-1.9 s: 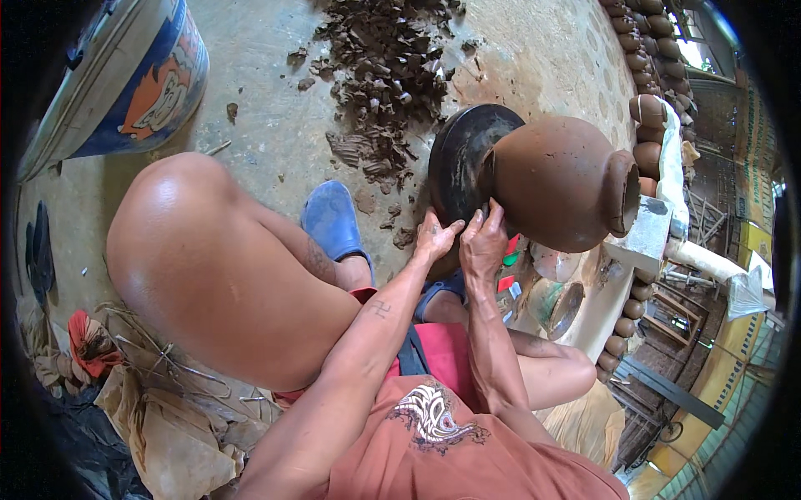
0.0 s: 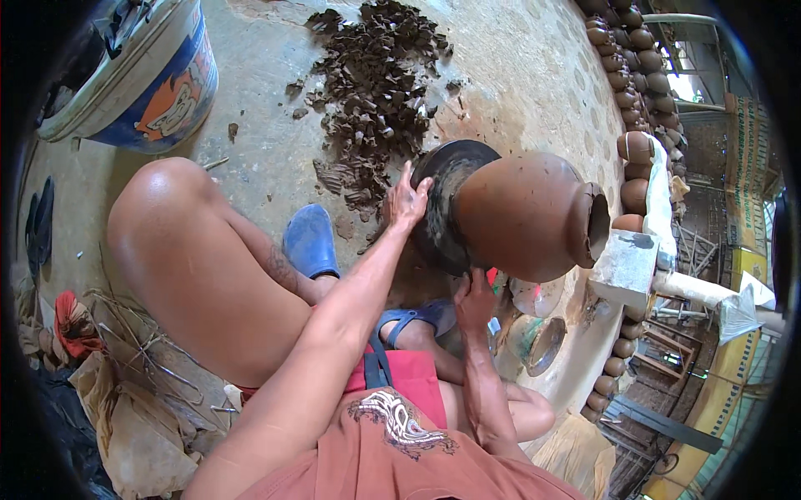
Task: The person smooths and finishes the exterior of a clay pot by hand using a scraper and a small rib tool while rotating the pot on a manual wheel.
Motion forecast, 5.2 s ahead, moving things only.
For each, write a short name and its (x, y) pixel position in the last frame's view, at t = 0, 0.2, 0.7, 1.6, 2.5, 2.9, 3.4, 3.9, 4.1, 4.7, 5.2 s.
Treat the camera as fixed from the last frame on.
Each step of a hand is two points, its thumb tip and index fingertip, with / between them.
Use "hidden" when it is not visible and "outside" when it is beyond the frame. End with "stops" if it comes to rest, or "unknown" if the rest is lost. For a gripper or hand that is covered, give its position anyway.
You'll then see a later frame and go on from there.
brown clay pot: (529, 216) (525, 216) (525, 215) (530, 217) (524, 211) (531, 214) (528, 215) (518, 209) (497, 189) (477, 195) (456, 196)
black manual pottery wheel: (458, 206) (455, 205) (453, 205) (458, 206) (449, 204) (455, 207) (454, 209) (452, 197) (441, 192) (433, 213) (410, 229)
dark metal scraper: (468, 267) (467, 272) (449, 244) (448, 248) (420, 237) (440, 239) (424, 230) (451, 251) (596, 280) (606, 218) (595, 220)
left hand: (430, 181)/(404, 163) (436, 168)/(410, 151) (425, 199)/(401, 180) (430, 190)/(405, 172) (404, 214)/(401, 213) (407, 232)/(413, 252) (397, 196)/(406, 208) (353, 146)/(362, 163) (372, 158)/(354, 143) (409, 172)/(396, 155) (418, 156)/(415, 141)
right hand: (468, 276)/(472, 266) (465, 284)/(468, 273) (450, 249)/(458, 240) (448, 259)/(459, 250) (428, 260)/(434, 244) (438, 248)/(451, 236) (427, 253)/(434, 238) (464, 289)/(471, 268) (592, 316)/(599, 301) (608, 236)/(614, 227) (598, 239)/(602, 227)

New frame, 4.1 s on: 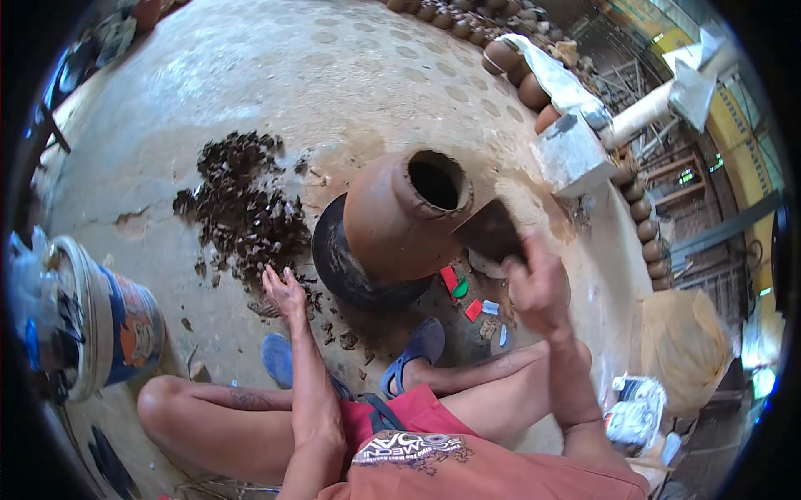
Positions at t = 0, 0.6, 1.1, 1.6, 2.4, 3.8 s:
brown clay pot: (404, 215) (397, 231) (383, 245) (387, 248) (375, 249) (376, 256)
black manual pottery wheel: (365, 254) (374, 272) (367, 297) (368, 313) hidden hidden
dark metal scraper: (492, 234) (483, 166) (474, 177) (478, 192) (478, 196) (494, 210)
left hand: (298, 271)/(281, 270) (330, 260)/(315, 254) (328, 243)/(321, 232) (333, 258)/(328, 248) (320, 266)/(318, 262) (363, 312)/(371, 317)
right hand: (513, 265)/(514, 245) (496, 178)/(500, 163) (488, 189)/(489, 175) (493, 207)/(496, 190) (493, 208)/(496, 190) (504, 221)/(508, 204)

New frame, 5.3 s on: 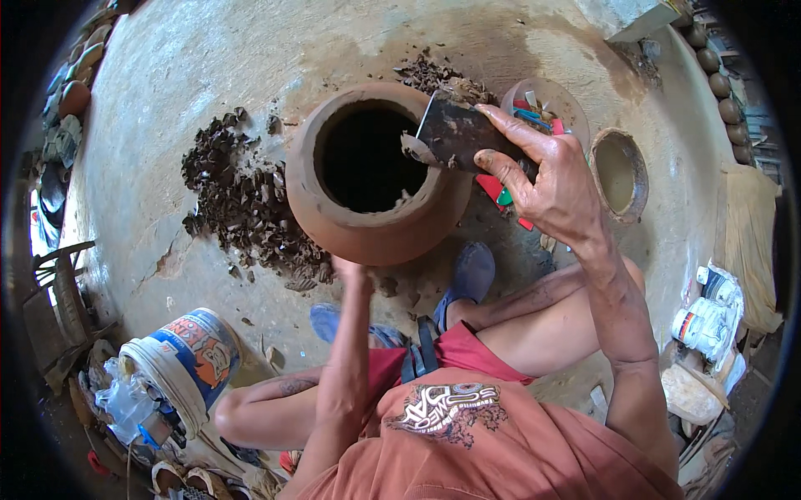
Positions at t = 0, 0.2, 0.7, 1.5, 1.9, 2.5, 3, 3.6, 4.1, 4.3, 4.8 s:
black manual pottery wheel: hidden hidden hidden (368, 253) (374, 251) (383, 249) (391, 246) (397, 214) stops
dark metal scraper: (461, 134) (462, 137) (448, 142) (445, 134) (440, 132) (442, 150) outside (544, 260) (517, 300) (512, 305) hidden
left hand: (343, 238)/(349, 230) (412, 253)/(427, 256) (388, 253)/(407, 253) (364, 246)/(378, 242) (377, 247)/(395, 247) (341, 222)/(336, 213) (337, 232)/(346, 230) (295, 230)/(241, 208) (353, 204)/(263, 114) (343, 204)/(254, 119) (333, 237)/(246, 213)
right hand: (474, 156)/(476, 110) (486, 157)/(488, 116) (480, 167)/(481, 119) (475, 158)/(474, 108) (471, 158)/(473, 109) (480, 175)/(483, 124) (555, 39)/outside (543, 280)/(554, 265) (518, 316)/(524, 310) (517, 321)/(522, 316) (536, 290)/(546, 281)

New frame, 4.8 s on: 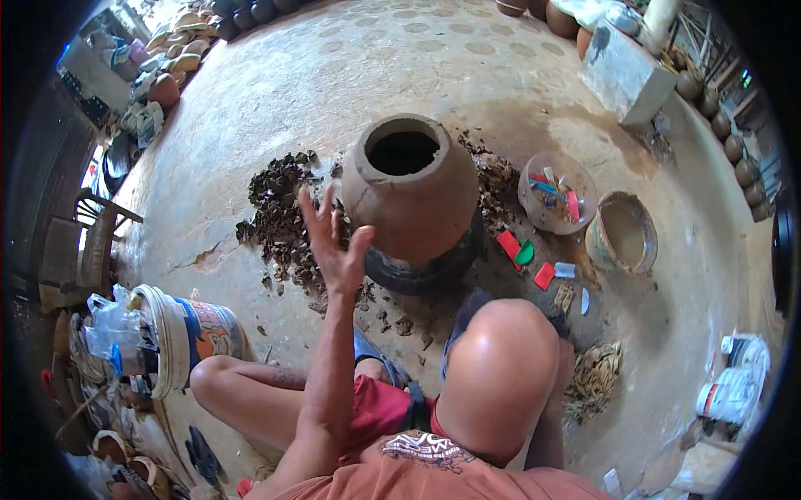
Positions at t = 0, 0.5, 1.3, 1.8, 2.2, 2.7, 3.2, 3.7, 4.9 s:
brown clay pot: (409, 187) (398, 194) (414, 206) (405, 208) (409, 208) (404, 202) (403, 211) (407, 205) (416, 193)
black manual pottery wheel: (418, 260) (400, 265) (416, 280) (408, 285) (411, 287) (409, 284) (409, 290) (410, 288) (415, 262)
left hand: (366, 219)/(305, 191) (366, 268)/(379, 274) (389, 279)/(398, 289) (391, 283)/(384, 297) (383, 279)/(372, 290) (378, 278)/(366, 290) (379, 280)/(369, 286) (378, 276)/(365, 286) (344, 244)/(341, 235)
right hand: (547, 345)/(557, 338) (473, 197)/(475, 161) (462, 198)/(469, 156) (455, 197)/(462, 154) (461, 199)/(467, 157) (457, 199)/(466, 157) (456, 200)/(464, 158) (458, 203)/(466, 163) (497, 193)/(475, 190)

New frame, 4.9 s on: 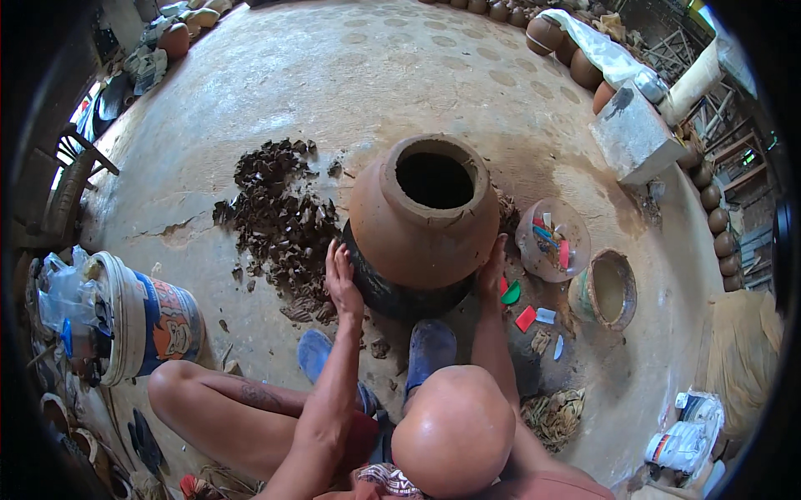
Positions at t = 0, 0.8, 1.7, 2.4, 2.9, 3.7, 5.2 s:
left hand: (339, 254)/(334, 241) (349, 237)/(366, 224) (349, 238)/(362, 226) (351, 239)/(364, 222) (340, 258)/(344, 264) (362, 306)/(356, 308) (363, 308)/(359, 309)

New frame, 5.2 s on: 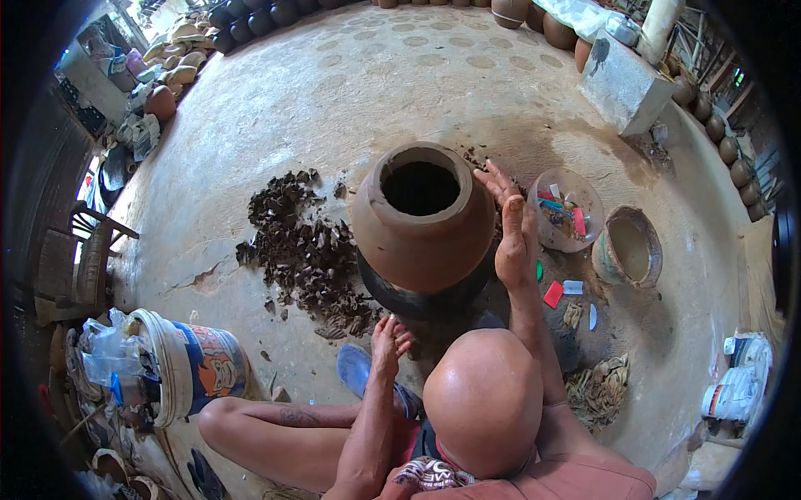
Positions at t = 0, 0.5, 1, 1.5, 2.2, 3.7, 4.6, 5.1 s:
brown clay pot: (422, 217) (424, 214) (423, 215) (427, 217) (429, 212) (434, 221) (424, 216) (388, 217)
black manual pottery wheel: (422, 292) (424, 291) (423, 291) (424, 292) (427, 287) (439, 292) stops
left hand: (393, 315)/(390, 317) (394, 314)/(391, 315) (394, 314)/(392, 315) (395, 313)/(393, 314) (390, 302)/(379, 300) (363, 253)/(383, 238) (367, 249)/(376, 237) (338, 250)/(337, 245)
right hand: (522, 198)/(494, 163) (526, 195)/(496, 163) (519, 195)/(494, 163) (518, 195)/(493, 164) (521, 201)/(497, 167) (499, 227)/(474, 220) (486, 228)/(470, 222) (591, 317)/(606, 311)

